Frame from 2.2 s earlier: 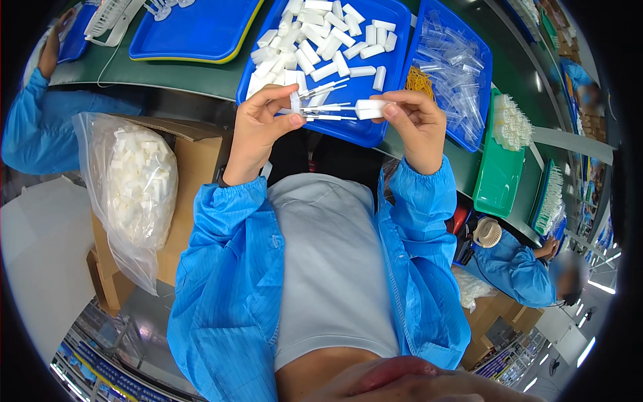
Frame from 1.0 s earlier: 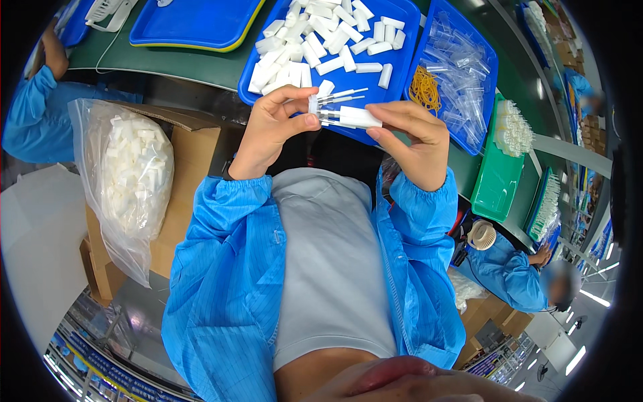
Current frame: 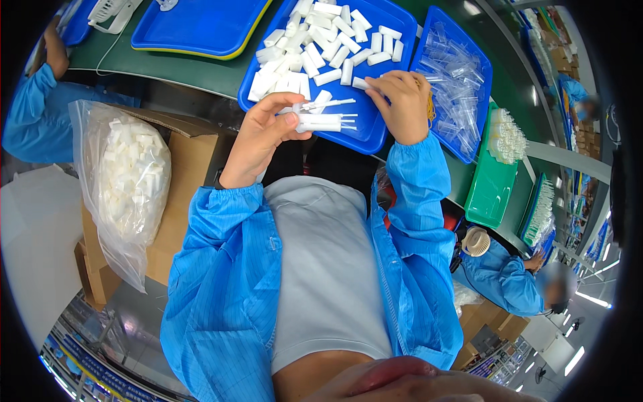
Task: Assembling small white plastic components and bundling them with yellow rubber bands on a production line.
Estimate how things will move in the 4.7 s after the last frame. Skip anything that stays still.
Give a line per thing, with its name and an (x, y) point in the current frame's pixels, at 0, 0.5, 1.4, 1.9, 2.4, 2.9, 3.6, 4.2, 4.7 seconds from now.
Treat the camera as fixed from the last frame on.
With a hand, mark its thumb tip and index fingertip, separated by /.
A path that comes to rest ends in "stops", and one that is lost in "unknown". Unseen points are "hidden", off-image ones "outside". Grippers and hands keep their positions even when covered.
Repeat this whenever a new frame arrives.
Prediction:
white pronged plastic assembly: (315, 118) (327, 120) (338, 137) (334, 132) (327, 119) (328, 124) (336, 138) (342, 143) (331, 130)
small white sleeve piece: (320, 123) (332, 130) (342, 149) hidden hidden hidden hidden hidden hidden
small white sleeve piece: (363, 84) (374, 106) (343, 130) (337, 128) hidden hidden hidden hidden hidden
small white sleeve piece: (347, 71) (347, 71) (347, 71) (360, 79) (387, 101) (382, 114) (364, 126) (347, 134) hidden
small white sleeve piece: (328, 77) (328, 77) (328, 77) (328, 77) (328, 77) (328, 77) (328, 77) (328, 77) (350, 81)
left hand: (297, 114)/(303, 93) (310, 128)/(308, 104) (322, 143)/(327, 115) (318, 136)/(325, 111) (312, 123)/(313, 95) (311, 130)/(313, 100) (320, 146)/(324, 113) (324, 148)/(331, 114) (313, 135)/(318, 107)
right hand: (373, 93)/(373, 82) (391, 119)/(380, 106) (363, 129)/(354, 109) (361, 86)/(362, 74) (395, 118)/(398, 100) (393, 125)/(397, 112) (378, 136)/(382, 122) (357, 95)/(351, 77) (359, 88)/(357, 75)

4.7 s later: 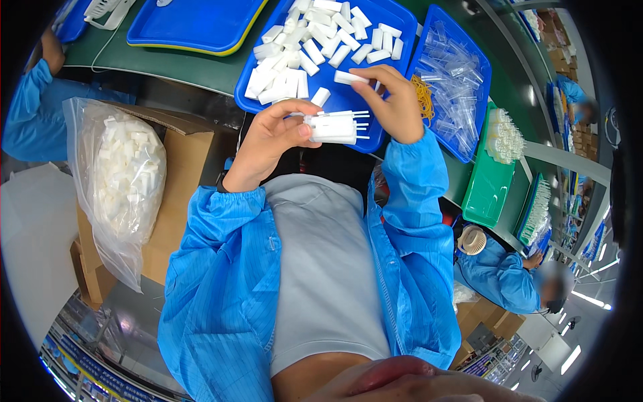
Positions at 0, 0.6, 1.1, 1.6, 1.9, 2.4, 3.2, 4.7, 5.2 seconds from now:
white pronged plastic assembly: (331, 128) (333, 126) (342, 138) (339, 132) (335, 128) (332, 125) (335, 129) (321, 117) (340, 127)
small white sleeve piece: (351, 78) (385, 109) (345, 128) (343, 123) (337, 123) hidden hidden hidden hidden
small white sleeve piece: (382, 83) (382, 83) (382, 83) (381, 83) (375, 90) (391, 110) (360, 116) hidden hidden
clear plastic tube: hidden hidden hidden hidden hidden hidden hidden (454, 120) (426, 114)
left hand: (312, 132)/(317, 105) (318, 139)/(319, 103) (325, 149)/(331, 115) (322, 144)/(327, 109) (318, 137)/(324, 108) (315, 133)/(317, 103) (321, 139)/(324, 109) (293, 115)/(311, 96) (319, 132)/(329, 102)
right hand: (358, 86)/(356, 73) (404, 112)/(398, 105) (359, 131)/(356, 120) (384, 86)/(390, 68) (372, 93)/(370, 76) (400, 113)/(396, 103) (380, 127)/(369, 112) (451, 116)/(458, 108) (443, 122)/(451, 100)

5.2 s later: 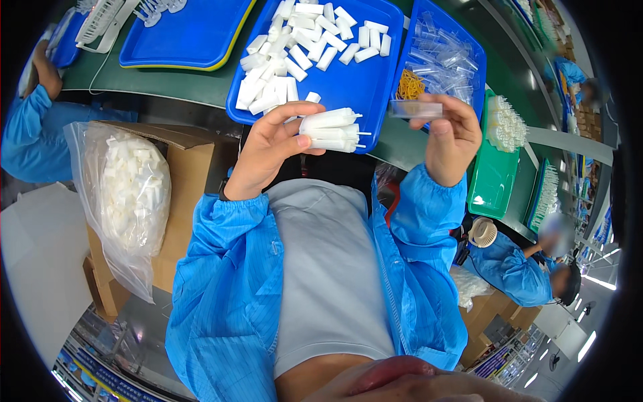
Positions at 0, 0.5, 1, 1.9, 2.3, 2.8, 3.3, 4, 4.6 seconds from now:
white pronged plastic assembly: (330, 131) (324, 134) (322, 134) (321, 134) (319, 135) (315, 136) (318, 129) (329, 146) (317, 132)
clear plastic tube: (416, 110) (353, 125) (344, 132) (351, 128) (352, 129) (344, 128) (359, 123) (336, 132) hidden
left hand: (309, 138)/(317, 106) (316, 143)/(319, 117) (322, 148)/(318, 122) (324, 148)/(318, 125) (323, 142)/(322, 123) (323, 139)/(319, 122) (298, 119)/(310, 102) (298, 125)/(324, 117) (299, 133)/(304, 116)
right hand: (434, 116)/(441, 92) (354, 136)/(369, 107) (344, 157)/(347, 120) (355, 141)/(365, 111) (356, 138)/(371, 115) (352, 139)/(364, 119) (370, 136)/(373, 119) (357, 141)/(360, 125) (443, 121)/(444, 107)

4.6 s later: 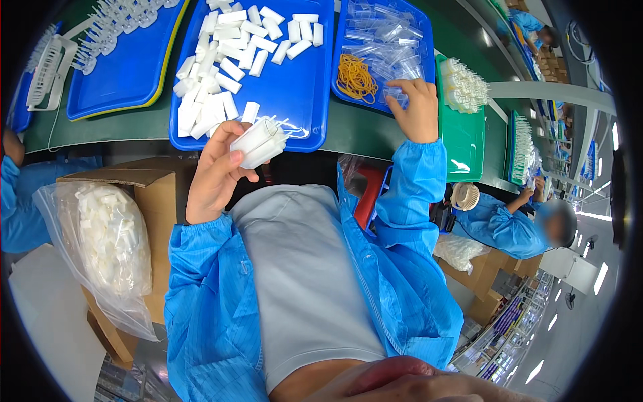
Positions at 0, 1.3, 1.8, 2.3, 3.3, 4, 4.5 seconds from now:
white pronged plastic assembly: (259, 143) (272, 147) (271, 148) (271, 151) (270, 149) (277, 156) (261, 144)
clear plastic tube: (396, 95) (302, 130) (305, 125) (299, 137) (294, 138) (278, 145) hidden
left hand: (240, 150)/(244, 129) (273, 158)/(268, 133) (276, 157)/(269, 134) (274, 158)/(271, 137) (258, 143)/(268, 124) (243, 135)/(268, 128) (247, 155)/(249, 126)
right hand: (394, 97)/(391, 83) (305, 140)/(298, 119) (315, 141)/(304, 133) (311, 150)/(299, 144) (313, 145)/(302, 128) (295, 161)/(284, 141) (385, 85)/(391, 73)

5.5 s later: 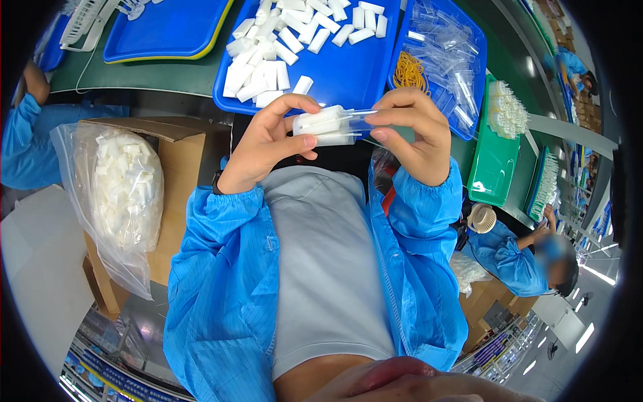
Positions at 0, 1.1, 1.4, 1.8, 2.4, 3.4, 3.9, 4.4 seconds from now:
clear plastic tube: (362, 119) (354, 121) (357, 126) (356, 126) (344, 120) hidden hidden hidden
clear plastic tube: hidden hidden hidden hidden hidden (441, 86) (398, 103) (360, 110)
left hand: (317, 139)/(318, 109) (322, 132)/(322, 111) (327, 131)/(327, 114) (322, 130)/(322, 114) (282, 104)/(315, 98) (307, 136)/(310, 93) (324, 150)/(325, 103) (329, 151)/(328, 115)
right hand: (374, 130)/(373, 111) (360, 136)/(369, 107) (360, 141)/(375, 116) (360, 141)/(368, 119) (357, 131)/(359, 114) (435, 88)/(439, 75) (399, 108)/(424, 79) (350, 123)/(370, 93)

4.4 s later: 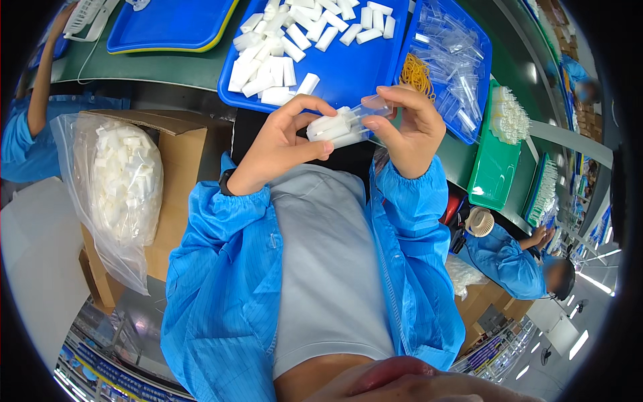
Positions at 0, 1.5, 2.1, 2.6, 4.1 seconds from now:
white pronged plastic assembly: (335, 129) (326, 125) (324, 138) (340, 147) (328, 117)
clear plastic tube: (368, 110) (355, 117) (349, 127) (345, 134) hidden
left hand: (334, 149)/(335, 113) (334, 132)/(329, 118) (286, 118)/(324, 109) (300, 126)/(337, 117) (325, 139)/(327, 97)
right hand: (357, 122)/(378, 92) (361, 130)/(368, 102) (357, 138)/(364, 116) (352, 141)/(357, 124) (381, 113)/(392, 76)

